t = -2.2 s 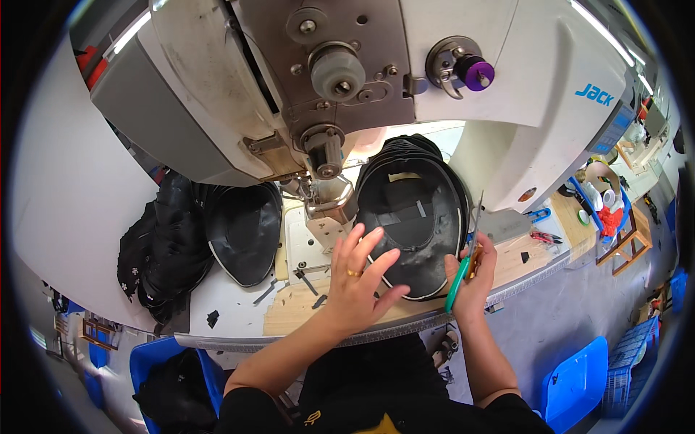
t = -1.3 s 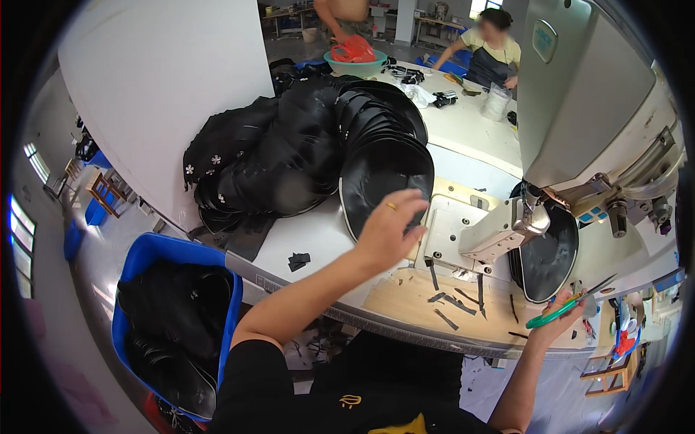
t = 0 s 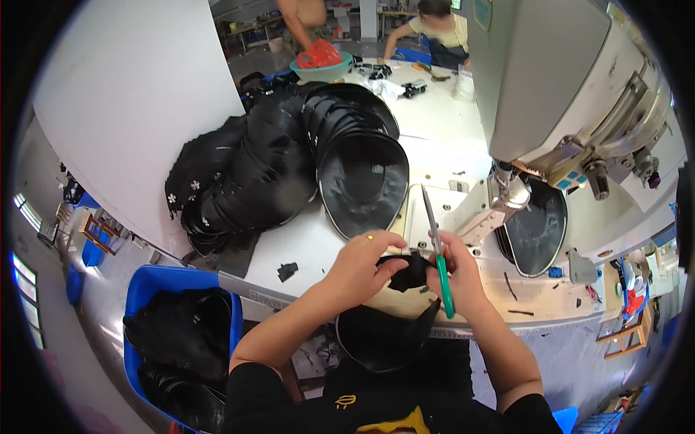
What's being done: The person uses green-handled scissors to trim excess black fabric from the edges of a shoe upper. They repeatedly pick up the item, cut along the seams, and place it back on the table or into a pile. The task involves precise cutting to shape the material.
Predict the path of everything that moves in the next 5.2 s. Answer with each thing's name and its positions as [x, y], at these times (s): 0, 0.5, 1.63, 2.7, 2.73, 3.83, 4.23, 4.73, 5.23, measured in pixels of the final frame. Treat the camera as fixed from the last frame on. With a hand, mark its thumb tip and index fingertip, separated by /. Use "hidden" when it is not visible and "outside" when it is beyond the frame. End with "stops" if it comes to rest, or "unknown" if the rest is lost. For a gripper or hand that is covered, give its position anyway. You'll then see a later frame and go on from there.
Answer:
green and yellow handled scissors: [439, 252] [433, 235] [437, 276] [456, 278] [460, 281] [474, 280] [466, 285] [475, 288] [476, 297]
black shoe upper: [391, 315] [389, 315] [404, 303] [418, 304] [421, 304] [416, 307] [416, 307] [413, 308] [423, 310]
small black fabric scrap: hidden hidden hidden hidden hidden [285, 239] [290, 271] hidden hidden
left hand: [401, 265]/[399, 245] [389, 290]/[402, 272] [409, 277]/[412, 270] [403, 267]/[403, 263] [404, 268]/[404, 264] [287, 240]/[286, 238] [290, 268]/[290, 258] [405, 258]/[410, 253] [378, 269]/[391, 265]
right hand: [428, 272]/[433, 234] [422, 257]/[420, 227] [410, 283]/[434, 249] [437, 296]/[443, 261] [446, 299]/[450, 264] [488, 284]/[476, 263] [478, 294]/[468, 270] [484, 299]/[479, 272] [481, 310]/[478, 277]

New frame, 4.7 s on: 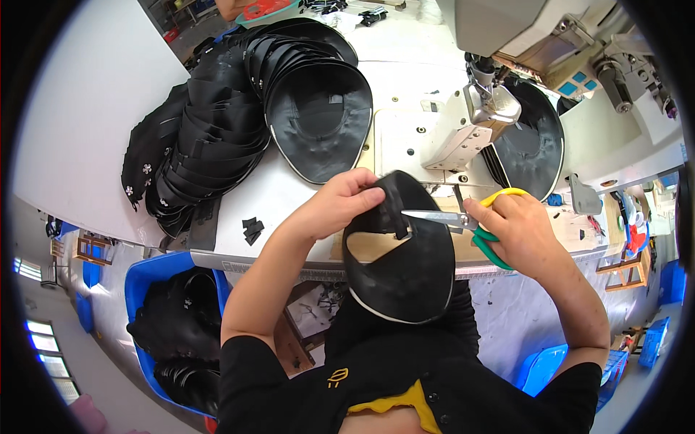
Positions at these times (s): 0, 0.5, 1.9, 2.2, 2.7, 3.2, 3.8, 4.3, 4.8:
green and yellow handled scissors: [469, 222] [470, 235] [463, 238] [462, 243] [467, 220] [451, 243] [457, 247] [454, 248] [459, 234]
black shoe upper: [400, 252] [410, 254] [406, 269] [401, 267] [403, 260] [398, 264] [401, 265] [413, 267] [403, 261]
left hand: [381, 194]/[387, 187] [347, 213]/[364, 205] [387, 265]/[379, 255] [362, 244]/[355, 231] [357, 232]/[354, 216] [354, 234]/[348, 214] [366, 245]/[355, 224] [399, 263]/[396, 245] [361, 238]/[357, 224]
right hand: [481, 235]/[471, 204] [479, 250]/[470, 211] [468, 260]/[460, 217] [464, 256]/[454, 214] [461, 255]/[459, 202] [450, 277]/[445, 224] [455, 280]/[452, 227] [454, 275]/[447, 226] [456, 266]/[455, 213]

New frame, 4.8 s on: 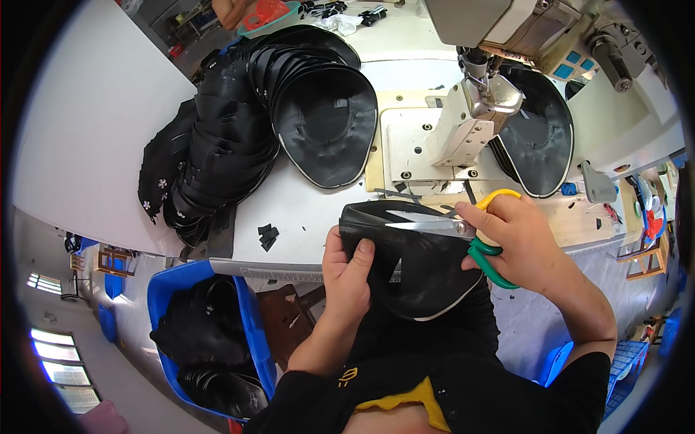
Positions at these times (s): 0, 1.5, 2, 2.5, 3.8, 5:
green and yellow handled scissors: [467, 230] [454, 240] [513, 258] [595, 182] [585, 231] [388, 194]
black shoe upper: [414, 260] [407, 260] [472, 300] [526, 146] [539, 135] [539, 135]
black shoe upper: [325, 126] [325, 126] [325, 126] [325, 126] [335, 125] [388, 274]
left hand: [370, 240]/[365, 226] [359, 233]/[356, 218] [479, 345]/[498, 276] [527, 75]/[529, 55] [318, 85]/[316, 75] [389, 245]/[391, 234]
right hand: [466, 263]/[462, 209] [453, 271]/[449, 217] [490, 282]/[505, 229] [573, 188]/[591, 164] [574, 228]/[584, 204] [393, 208]/[394, 173]

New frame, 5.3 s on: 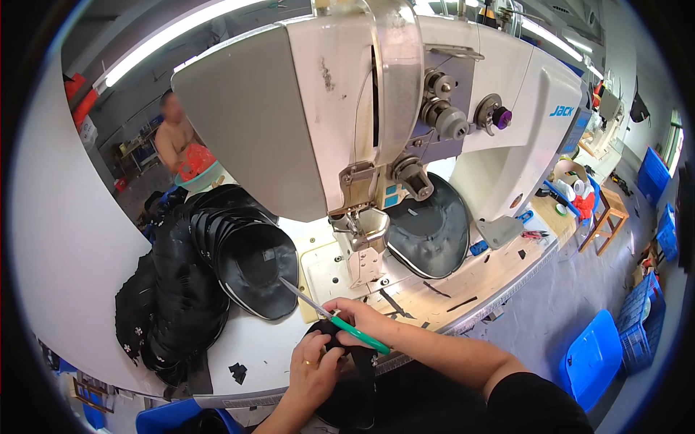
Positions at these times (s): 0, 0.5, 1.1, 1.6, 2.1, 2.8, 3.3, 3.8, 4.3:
green and yellow handled scissors: [333, 319] [349, 312] [372, 317] [352, 330] [392, 312] [399, 314] [389, 307] [400, 304] [392, 330]
black shoe upper: [345, 374] [349, 372] [349, 358] [349, 364] [355, 362] [364, 360] [364, 360] [369, 364] [372, 357]
left hand: [343, 362]/[345, 349] [341, 369]/[345, 359] [321, 342]/[320, 343] [323, 345]/[318, 341] [334, 338]/[330, 337] [241, 352]/[236, 353] [342, 361]/[309, 312] [299, 327]/[317, 329] [316, 348]/[319, 340]
right hand: [338, 339]/[322, 313] [354, 337]/[332, 316] [349, 343]/[349, 297] [348, 353]/[339, 319] [409, 314]/[381, 301] [413, 315]/[391, 300] [399, 308]/[380, 294] [415, 305]/[396, 290] [406, 339]/[384, 317]

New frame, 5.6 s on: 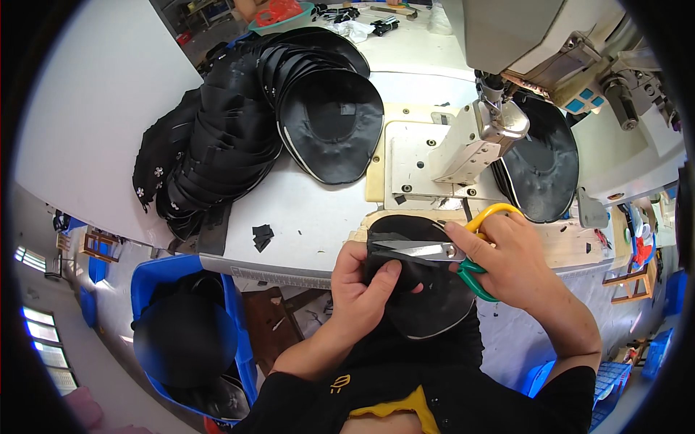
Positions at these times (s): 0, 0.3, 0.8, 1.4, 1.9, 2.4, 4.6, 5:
green and yellow handled scissors: [458, 253] [460, 260] [467, 246] [446, 263] [447, 264] [449, 266] [565, 171] [571, 183]
black shoe upper: [419, 277] [419, 275] [419, 275] [405, 277] [407, 275] [410, 276] [530, 154] [534, 143]
left hand: [394, 264]/[386, 255] [388, 261]/[380, 251] [383, 260]/[372, 246] [361, 256]/[353, 240] [365, 258]/[354, 242] [379, 277]/[378, 262] [515, 240]/[532, 203] [519, 208]/[533, 176]
right hand: [462, 265]/[451, 229] [460, 277]/[453, 240] [459, 270]/[460, 225] [441, 298]/[438, 244] [443, 296]/[440, 246] [444, 299]/[441, 247] [555, 172]/[573, 157] [553, 180]/[575, 166]

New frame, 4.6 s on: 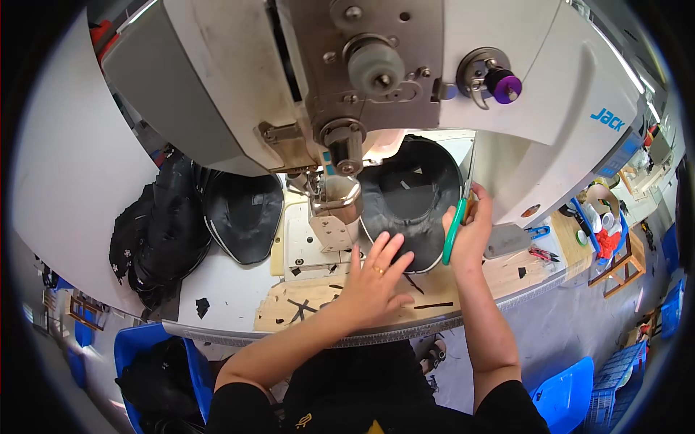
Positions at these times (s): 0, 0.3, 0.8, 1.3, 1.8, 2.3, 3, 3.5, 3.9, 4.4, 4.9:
green and yellow handled scissors: [463, 206] [468, 217] [508, 264] [317, 268] [299, 257] [321, 270] [315, 262] [309, 262] [306, 287] stops
black shoe upper: [243, 215] [243, 215] [257, 216] [238, 236] [257, 319] [299, 329] [304, 329] [300, 324] [294, 326] [302, 323] [286, 297]
left hand: [412, 289]/[417, 251] [416, 257]/[422, 224] [240, 184]/[233, 168] [221, 242]/[216, 232] [226, 260]/[224, 246] [281, 282]/[281, 270] [288, 314]/[274, 294] [286, 310]/[284, 305] [288, 292]/[291, 293] [288, 297]/[291, 298] [277, 293]/[280, 294]
right hand: [450, 211]/[470, 189] [446, 220]/[472, 198] [494, 263]/[514, 241] [285, 308]/[327, 223] [287, 290]/[282, 235] [323, 293]/[319, 262] [316, 286]/[302, 257] [308, 280]/[303, 247] [288, 304]/[302, 267] [293, 304]/[299, 265] [286, 302]/[299, 263]

